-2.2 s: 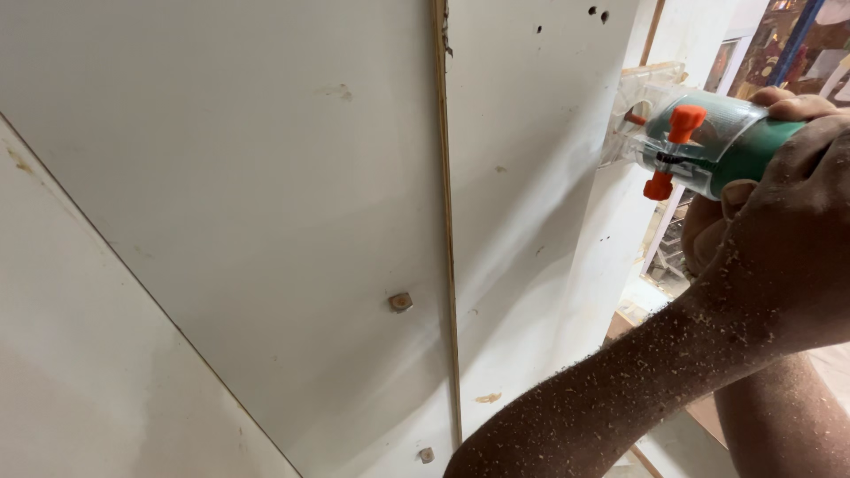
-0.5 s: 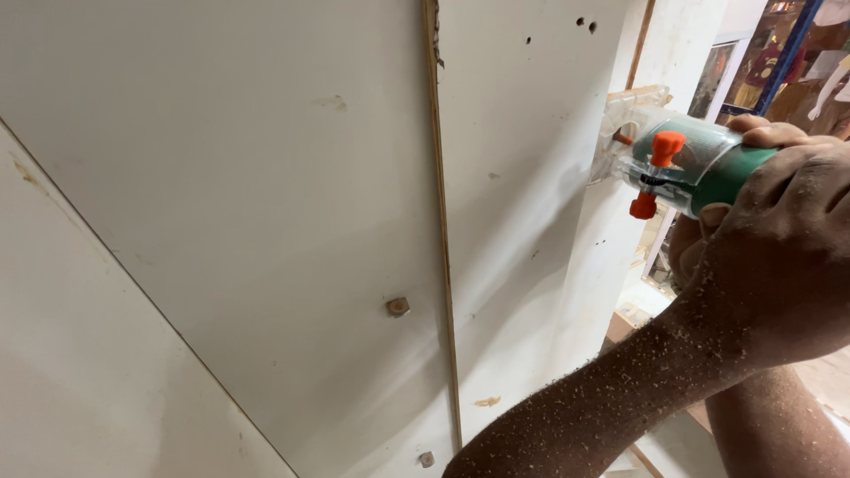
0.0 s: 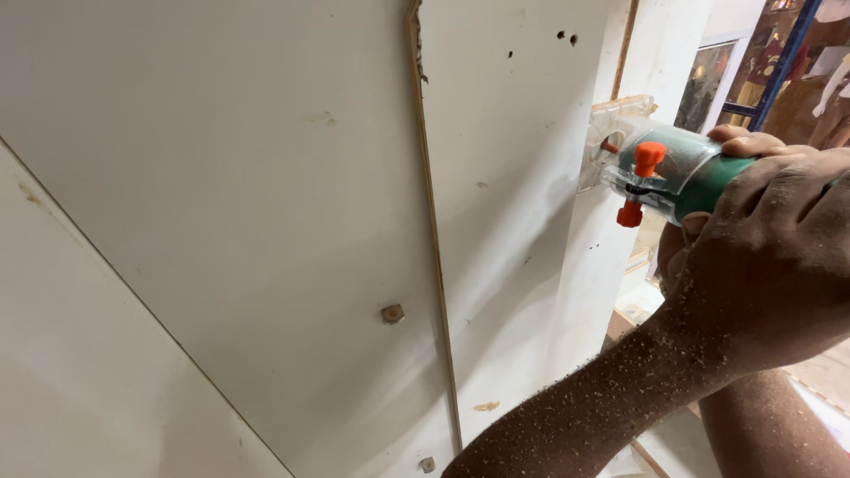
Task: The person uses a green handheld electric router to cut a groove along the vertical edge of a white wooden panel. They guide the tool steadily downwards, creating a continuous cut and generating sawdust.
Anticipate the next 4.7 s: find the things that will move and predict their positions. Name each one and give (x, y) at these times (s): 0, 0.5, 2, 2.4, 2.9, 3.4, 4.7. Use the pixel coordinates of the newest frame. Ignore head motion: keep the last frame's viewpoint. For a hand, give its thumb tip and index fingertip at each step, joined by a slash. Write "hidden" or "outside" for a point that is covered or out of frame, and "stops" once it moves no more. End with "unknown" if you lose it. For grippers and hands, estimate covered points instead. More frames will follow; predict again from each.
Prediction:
green handheld electric router: (711, 186) (727, 197) outside outside outside outside outside
right hand: (688, 207)/(731, 159) (733, 209)/(786, 157) outside outside outside outside outside

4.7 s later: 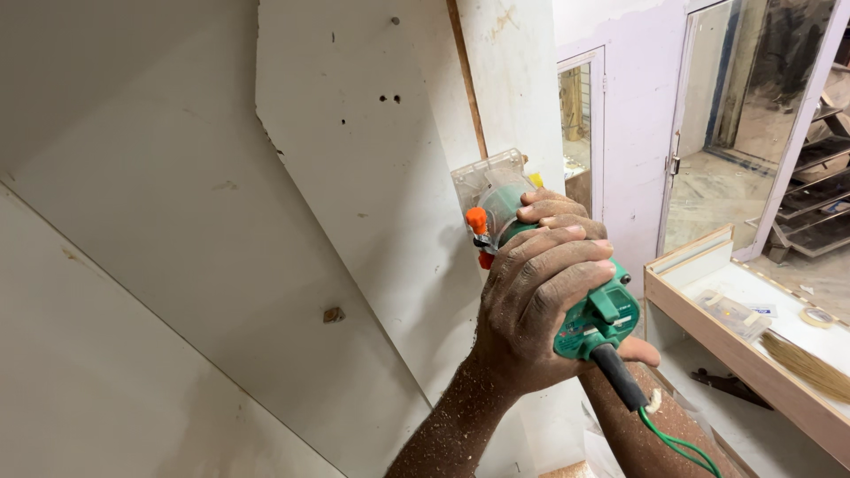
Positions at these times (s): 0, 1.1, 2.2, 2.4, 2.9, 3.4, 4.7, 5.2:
green handheld electric router: (547, 259) (545, 263) (498, 260) (492, 266) (505, 267) (528, 266) (521, 265) (533, 267)
left hand: (655, 365)/(600, 276) (604, 319)/(572, 275) (479, 333)/(583, 395) (470, 304)/(586, 297) (478, 287)/(522, 245) (511, 279)/(586, 256) (483, 272)/(548, 251) (511, 257)/(548, 247)
right hand: (562, 257)/(550, 217) (549, 259)/(547, 228) (467, 278)/(511, 233) (486, 297)/(524, 236) (571, 303)/(592, 250) (525, 289)/(539, 216) (538, 346)/(550, 256) (560, 347)/(564, 242)

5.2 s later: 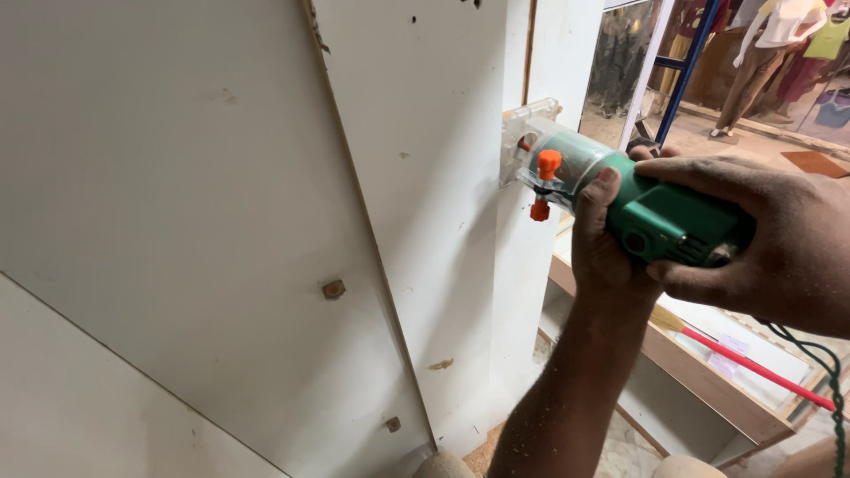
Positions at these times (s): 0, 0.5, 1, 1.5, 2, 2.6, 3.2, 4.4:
green handheld electric router: (622, 197) (615, 198) (612, 202) (608, 205) (611, 204) (609, 208) (607, 213) (607, 222)
left hand: (607, 183)/(639, 173) (600, 185)/(633, 174) (595, 187)/(629, 177) (595, 193)/(627, 179) (596, 195)/(626, 181) (596, 199)/(627, 175) (595, 203)/(626, 178) (596, 213)/(624, 190)
right hand: (655, 281)/(656, 168) (652, 282)/(645, 169) (646, 284)/(638, 174) (640, 287)/(635, 181) (641, 291)/(636, 183) (635, 294)/(635, 187) (630, 295)/(630, 190) (632, 304)/(633, 204)

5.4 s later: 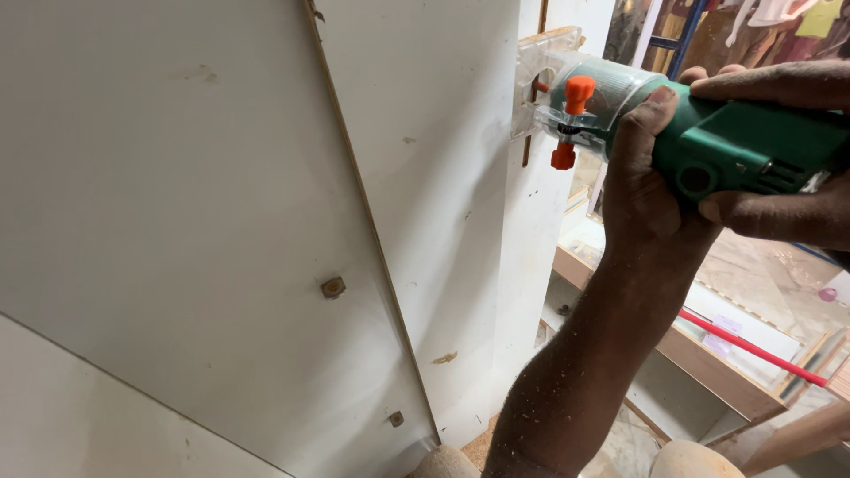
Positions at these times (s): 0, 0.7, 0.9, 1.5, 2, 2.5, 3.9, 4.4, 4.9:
green handheld electric router: (675, 126) (638, 161) (636, 166) (642, 176) (652, 185) (646, 185) (629, 200) (624, 214) (624, 223)
left hand: (657, 107)/(696, 96) (626, 145)/(661, 135) (621, 150)/(654, 139) (628, 162)/(662, 139) (636, 174)/(679, 147) (625, 184)/(666, 151) (620, 190)/(656, 164) (620, 204)/(644, 175) (611, 213)/(643, 188)
right hand: (698, 216)/(700, 96) (669, 251)/(669, 139) (666, 254)/(664, 143) (668, 267)/(661, 151) (632, 237)/(656, 130) (625, 236)/(625, 132) (616, 246)/(613, 146) (612, 256)/(613, 159) (616, 263)/(609, 167)

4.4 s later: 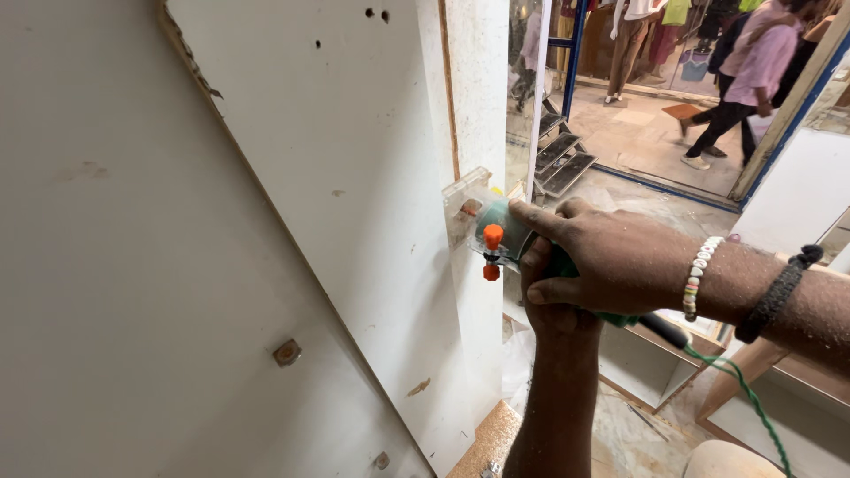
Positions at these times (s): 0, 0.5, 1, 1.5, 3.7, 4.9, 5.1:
green handheld electric router: (538, 250) (539, 257) (548, 249) (537, 219) (643, 354) (683, 359) (664, 354)
left hand: (535, 237)/(551, 205) (529, 245)/(552, 217) (530, 231)/(560, 206) (518, 197)/(555, 172) (560, 403)/(537, 367) (436, 354)/(407, 358) (437, 345)/(409, 347)
right hand: (531, 301)/(517, 201) (536, 306)/(514, 209) (544, 298)/(528, 202) (531, 268)/(514, 166) (644, 366)/(637, 373) (683, 371)/(662, 363) (662, 367)/(642, 361)

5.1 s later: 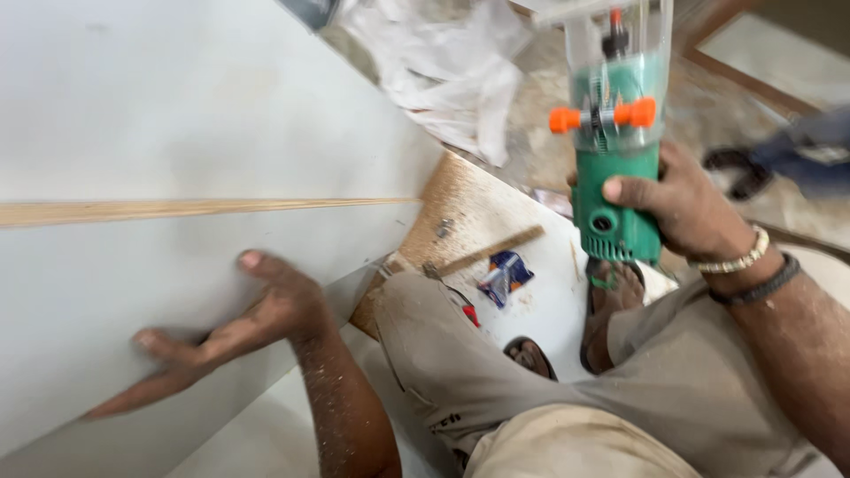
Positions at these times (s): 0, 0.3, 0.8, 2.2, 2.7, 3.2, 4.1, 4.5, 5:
green handheld electric router: (618, 153) (543, 203) (432, 222) (206, 187) (194, 138) (162, 165) (214, 159) (184, 185) (198, 188)
left hand: (237, 258)/(148, 332) (236, 253)/(140, 315) (397, 300)/(436, 192) (92, 295)/(190, 127) (113, 242)/(170, 92) (66, 274)/(69, 166) (90, 231)/(165, 117) (106, 246)/(130, 149) (98, 241)/(142, 145)
right hand: (603, 192)/(585, 158) (536, 231)/(534, 202) (453, 242)/(445, 168) (317, 245)/(120, 63) (326, 232)/(153, 67) (359, 240)/(181, 90) (410, 246)/(235, 128) (391, 276)/(186, 165) (399, 269)/(188, 161)

